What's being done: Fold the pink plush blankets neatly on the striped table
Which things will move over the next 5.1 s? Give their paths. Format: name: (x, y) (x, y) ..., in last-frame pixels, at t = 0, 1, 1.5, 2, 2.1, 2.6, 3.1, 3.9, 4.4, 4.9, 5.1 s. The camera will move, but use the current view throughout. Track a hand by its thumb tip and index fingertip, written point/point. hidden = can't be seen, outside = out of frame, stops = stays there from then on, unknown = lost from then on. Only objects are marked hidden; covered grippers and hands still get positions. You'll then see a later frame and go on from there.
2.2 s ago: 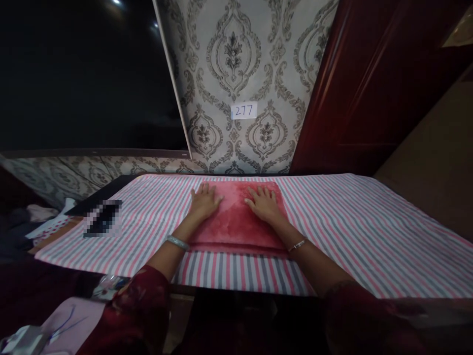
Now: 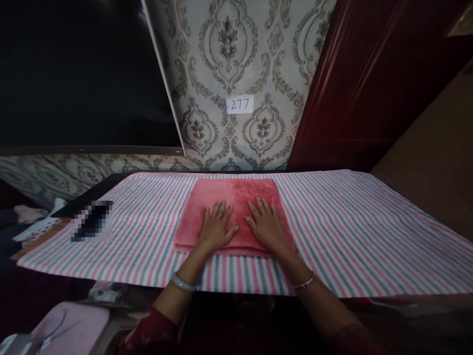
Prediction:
left hand: (236, 226)/(232, 207) (244, 206)/(244, 195) (245, 195)/(245, 185) (221, 193)/(217, 183) (236, 205)/(235, 191) (245, 224)/(243, 206) (200, 213)/(194, 201) (257, 194)/(257, 184) (234, 194)/(231, 182) (261, 240)/(268, 222) (261, 241)/(269, 226)
right hand: (247, 217)/(249, 203) (261, 202)/(260, 189) (260, 203)/(259, 190) (261, 203)/(260, 190) (261, 202)/(260, 190) (255, 214)/(255, 200) (256, 211)/(255, 198) (263, 199)/(263, 187) (263, 199)/(264, 187) (252, 201)/(245, 192) (255, 192)/(252, 184)

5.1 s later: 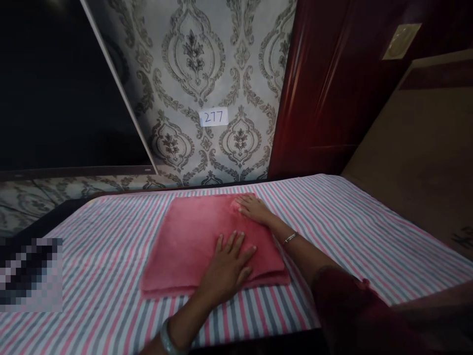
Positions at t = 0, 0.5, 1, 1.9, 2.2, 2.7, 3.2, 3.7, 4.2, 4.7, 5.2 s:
left hand: (248, 269)/(255, 248) (248, 268)/(254, 247) (266, 292)/(278, 278) (236, 201)/(235, 196) (228, 206)/(226, 196) (225, 241)/(226, 222) (165, 261)/(168, 241) (175, 287)/(171, 258) (164, 283)/(168, 255) (156, 283)/(167, 256) (150, 292)/(164, 265)
right hand: (238, 209)/(234, 200) (250, 197)/(246, 192) (248, 226)/(243, 213) (241, 252)/(234, 235) (242, 251)/(235, 236) (244, 251)/(237, 236) (247, 250)/(239, 236) (262, 280)/(256, 250) (270, 275)/(253, 249) (272, 276)/(256, 246) (279, 274)/(261, 251)

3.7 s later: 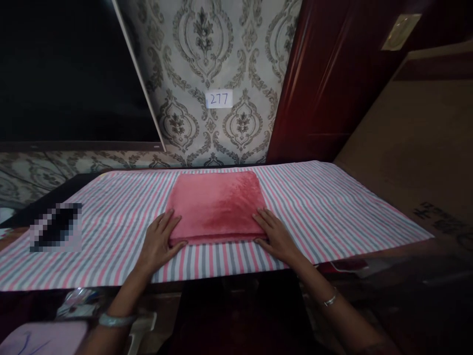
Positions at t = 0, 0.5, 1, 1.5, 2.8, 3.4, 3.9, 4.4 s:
left hand: (185, 239)/(181, 218) (175, 237)/(178, 215) (169, 237)/(178, 216) (166, 240)/(176, 221) (188, 224)/(182, 207) (237, 202)/(239, 199) (222, 193)/(226, 193) (224, 192)/(225, 190)
right hand: (256, 237)/(252, 215) (263, 235)/(250, 214) (264, 236)/(253, 212) (270, 232)/(256, 215) (269, 220)/(266, 208) (273, 195)/(269, 192) (255, 180)/(255, 176) (258, 181)/(256, 177)

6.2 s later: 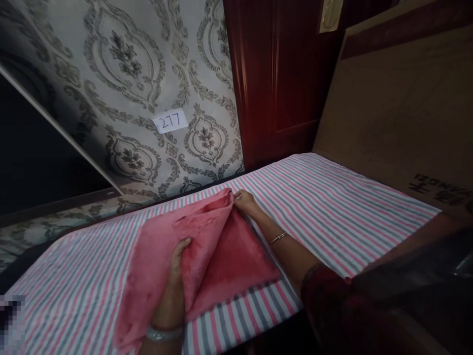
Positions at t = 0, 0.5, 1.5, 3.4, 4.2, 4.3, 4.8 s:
right hand: (230, 200)/(232, 198) (231, 202)/(231, 195) (233, 199)/(231, 201) (250, 234)/(251, 234) (254, 208)/(250, 213) (255, 208)/(251, 213) (210, 237)/(214, 209)

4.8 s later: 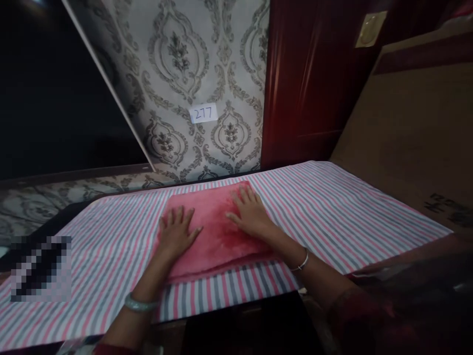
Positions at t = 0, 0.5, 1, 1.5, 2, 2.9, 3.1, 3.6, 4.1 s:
left hand: (199, 225)/(191, 209) (199, 230)/(192, 215) (214, 256)/(210, 233) (209, 261)/(203, 238) (180, 265)/(177, 249) (194, 198)/(192, 199) (182, 200)/(180, 202) (175, 199)/(172, 209) (175, 197)/(175, 203)
right hand: (227, 215)/(232, 194) (231, 228)/(233, 209) (230, 250)/(229, 229) (234, 251)/(230, 231) (232, 244)/(229, 226) (226, 192)/(231, 195) (227, 192)/(231, 195) (245, 185)/(248, 185) (243, 184)/(246, 185)

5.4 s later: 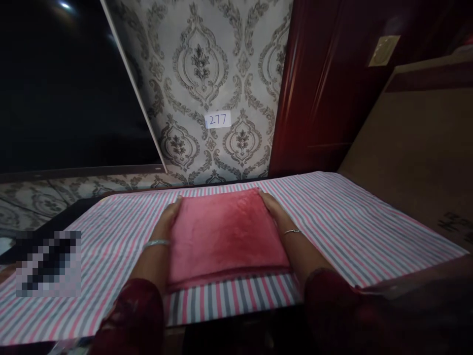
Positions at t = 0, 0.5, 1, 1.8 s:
left hand: (184, 197)/(186, 207) (182, 227)/(179, 228) (182, 244)/(176, 235) (208, 252)/(199, 228)
right hand: (258, 189)/(256, 198) (261, 214)/(262, 208) (266, 230)/(267, 215) (257, 246)/(255, 223)

